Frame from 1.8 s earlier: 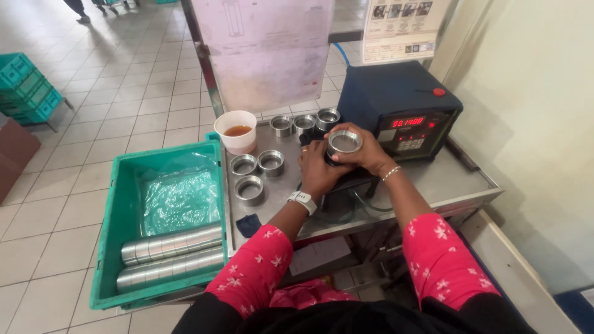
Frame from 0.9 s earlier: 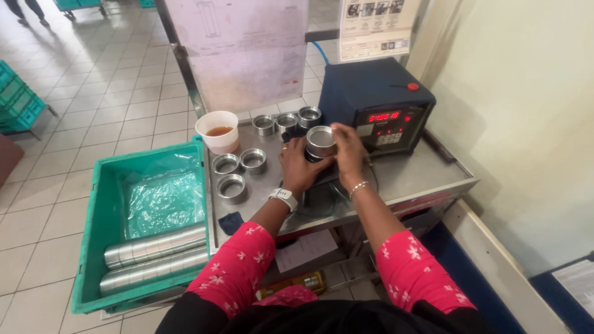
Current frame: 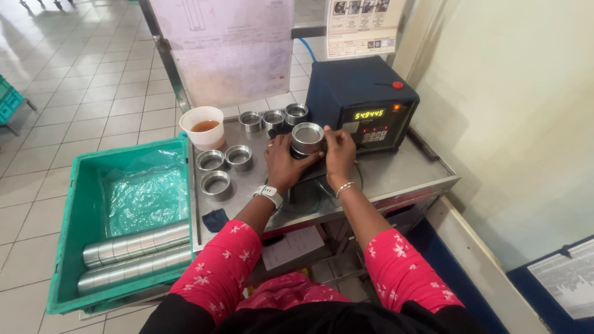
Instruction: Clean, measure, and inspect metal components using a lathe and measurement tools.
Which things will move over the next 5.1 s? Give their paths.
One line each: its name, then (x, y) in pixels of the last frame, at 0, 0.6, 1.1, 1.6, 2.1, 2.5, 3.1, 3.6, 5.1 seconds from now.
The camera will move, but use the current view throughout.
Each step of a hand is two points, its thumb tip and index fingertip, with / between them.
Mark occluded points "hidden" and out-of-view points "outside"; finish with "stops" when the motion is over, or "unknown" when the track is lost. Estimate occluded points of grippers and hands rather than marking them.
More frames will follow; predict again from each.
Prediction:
machined steel ring: (307, 137) (312, 133) (192, 138) (199, 207) (185, 182) (177, 195) hidden hidden hidden
machined steel ring: (216, 185) (216, 185) (216, 185) (216, 185) (216, 184) (216, 184) (194, 182) (166, 189) hidden
machined steel ring: (210, 161) (210, 161) (210, 161) (210, 161) (210, 161) (210, 161) (210, 161) (210, 161) (167, 189)
small dark blue cloth: (214, 220) (216, 218) (217, 217) hidden hidden hidden hidden hidden (188, 171)
left hand: (321, 156)/(296, 135) (326, 144)/(300, 116) (198, 146)/(194, 136) (204, 223)/(185, 189) (200, 186)/(182, 165) (185, 190)/(172, 187) (204, 196)/(188, 167) (172, 184)/(158, 181) (161, 174)/(164, 176)
right hand: (324, 128)/(324, 134) (335, 149)/(338, 147) (228, 224)/(225, 214) (210, 197)/(205, 190) (199, 172)/(199, 160) (218, 185)/(215, 164) (207, 169)/(204, 160) (181, 179)/(178, 168) (193, 165)/(189, 151)

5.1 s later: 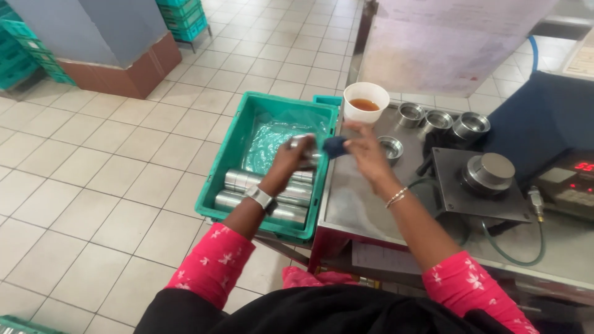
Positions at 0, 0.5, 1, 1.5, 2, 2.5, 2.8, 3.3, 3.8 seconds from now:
machined steel ring: (304, 152) (297, 170) hidden hidden hidden hidden hidden hidden hidden
machined steel ring: (389, 149) (386, 150) (338, 158) (303, 154) hidden hidden hidden hidden hidden
small dark blue cloth: (335, 147) (381, 147) (326, 151) (336, 160) (352, 206) hidden hidden hidden hidden
left hand: (310, 139)/(307, 139) (304, 160)/(289, 151) (350, 181)/(333, 141) (314, 148)/(308, 146) (281, 173)/(283, 168) (403, 210)/(410, 205) outside unknown
right hand: (345, 144)/(345, 128) (377, 155)/(382, 137) (356, 152)/(349, 142) (346, 166)/(345, 147) (389, 245)/(392, 229) unknown

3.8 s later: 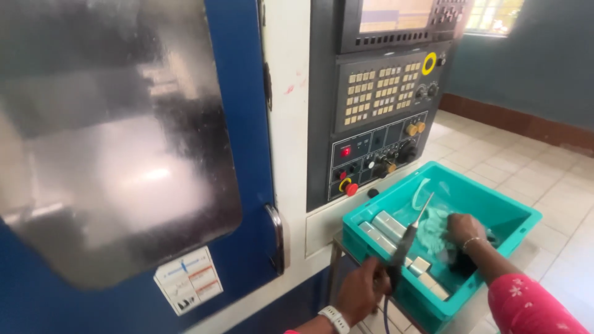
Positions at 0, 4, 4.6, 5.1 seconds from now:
black air blow gun with blue hose: (400, 255) hidden (273, 202) (179, 246)
blue sliding lathe door with window: (144, 204) (144, 204) (169, 212) (114, 233)
light green rag: (436, 230) (425, 223) stops
right hand: (444, 233)/(450, 226) (394, 74)/(401, 52) (423, 240)/(422, 230) (428, 265)/(423, 253)

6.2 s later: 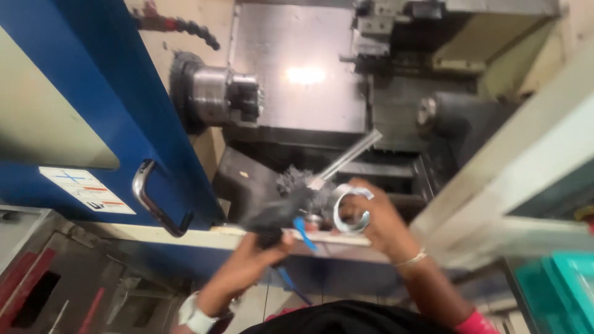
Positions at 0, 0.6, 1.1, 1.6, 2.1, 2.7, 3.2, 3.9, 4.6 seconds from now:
black air blow gun with blue hose: (277, 213) (319, 197) (309, 162) (358, 175) (368, 198) (343, 180) (305, 106) (306, 103) (312, 99)
steel ring blank: (353, 210) (340, 186) (331, 171) hidden hidden hidden (259, 192) (257, 184) (263, 186)
shiny turned steel ring: (255, 100) (255, 100) (255, 100) (258, 98) (308, 163) (275, 170) hidden hidden hidden
left hand: (285, 241)/(284, 224) (329, 217)/(320, 203) (325, 168)/(320, 169) (266, 121)/(260, 114) (322, 167)/(318, 171) (280, 169)/(278, 164) (264, 178)/(266, 175) (259, 169)/(261, 166) (267, 172)/(269, 169)
right hand: (349, 201)/(341, 190) (316, 181)/(304, 180) (320, 199)/(320, 181) (351, 198)/(346, 194) (360, 215)/(365, 218) (340, 189)/(342, 200) (299, 115)/(307, 131) (302, 115)/(310, 130) (305, 108)/(310, 125)

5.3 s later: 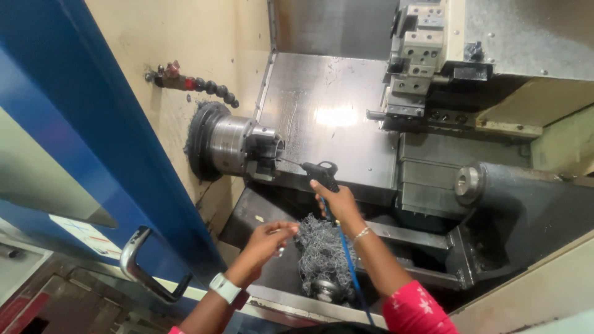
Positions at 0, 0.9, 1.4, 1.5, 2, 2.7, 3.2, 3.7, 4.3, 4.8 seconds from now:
black air blow gun with blue hose: (321, 174) (265, 261) (73, 278) (68, 248) (80, 224) (60, 239) (63, 237) (84, 235) (180, 254) (241, 265)
blue sliding lathe door with window: (60, 176) (60, 176) (60, 176) (60, 176) (60, 176) (60, 176) (60, 176) (60, 176) (19, 156) (175, 228)
steel ring blank: (279, 249) (302, 202) (294, 159) (288, 159) (283, 153) (273, 148) (274, 149) (273, 148) hidden hidden
shiny turned steel ring: hidden hidden (164, 240) (165, 243) (173, 235) (170, 233) (170, 235) (177, 232) (231, 245) (305, 279)
left hand: (295, 231)/(296, 231) (278, 296)/(263, 298) (161, 271)/(167, 243) (137, 258)/(154, 244) (161, 264)/(164, 233) (162, 264)/(170, 254) (162, 263)/(161, 233) (177, 262)/(187, 254) (229, 284)/(232, 255) (308, 314)/(313, 297)
right hand: (312, 183)/(319, 200) (301, 190)/(305, 183) (292, 151)/(297, 156) (289, 149)/(290, 153) (281, 150)/(278, 151) (276, 153)/(284, 145) (276, 154)/(283, 148) (277, 154)/(282, 148) (287, 169)/(296, 164) outside

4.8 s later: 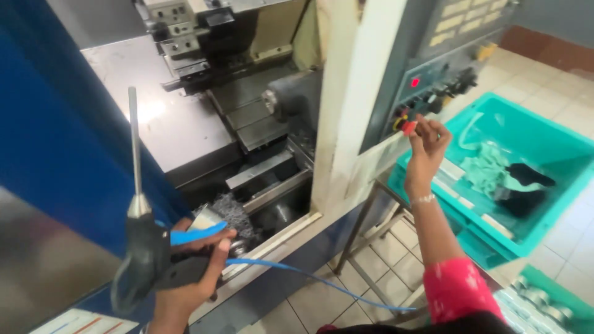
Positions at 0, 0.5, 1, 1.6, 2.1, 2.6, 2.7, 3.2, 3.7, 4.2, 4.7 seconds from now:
black air blow gun with blue hose: (144, 260) (295, 202) (357, 275) (356, 306) (348, 270) (346, 277) (347, 274) (352, 275) (349, 282) (347, 287) (353, 288)
blue sliding lathe door with window: (42, 241) (168, 221) (245, 207) stops
shiny turned steel ring: (206, 225) hidden hidden (243, 311) (241, 289) (243, 287) (245, 288) (232, 288) (241, 303) (248, 308) (250, 303)
left hand: (226, 243)/(222, 232) (341, 210)/(328, 195) (404, 291)/(367, 266) (239, 304)/(226, 288) (237, 281)/(229, 262) (236, 281)/(233, 263) (239, 281)/(233, 262) (225, 286)/(222, 270) (236, 295)/(234, 281) (244, 303)/(238, 286) (244, 301)/(242, 287)
right hand: (411, 135)/(426, 125) (370, 224)/(366, 183) (378, 291)/(366, 250) (371, 327)/(365, 312) (359, 297)/(359, 280) (357, 300)/(355, 281) (357, 301)/(360, 286) (363, 303)/(360, 282) (361, 307)/(368, 295) (362, 312)/(370, 301) (364, 312)/(367, 297)

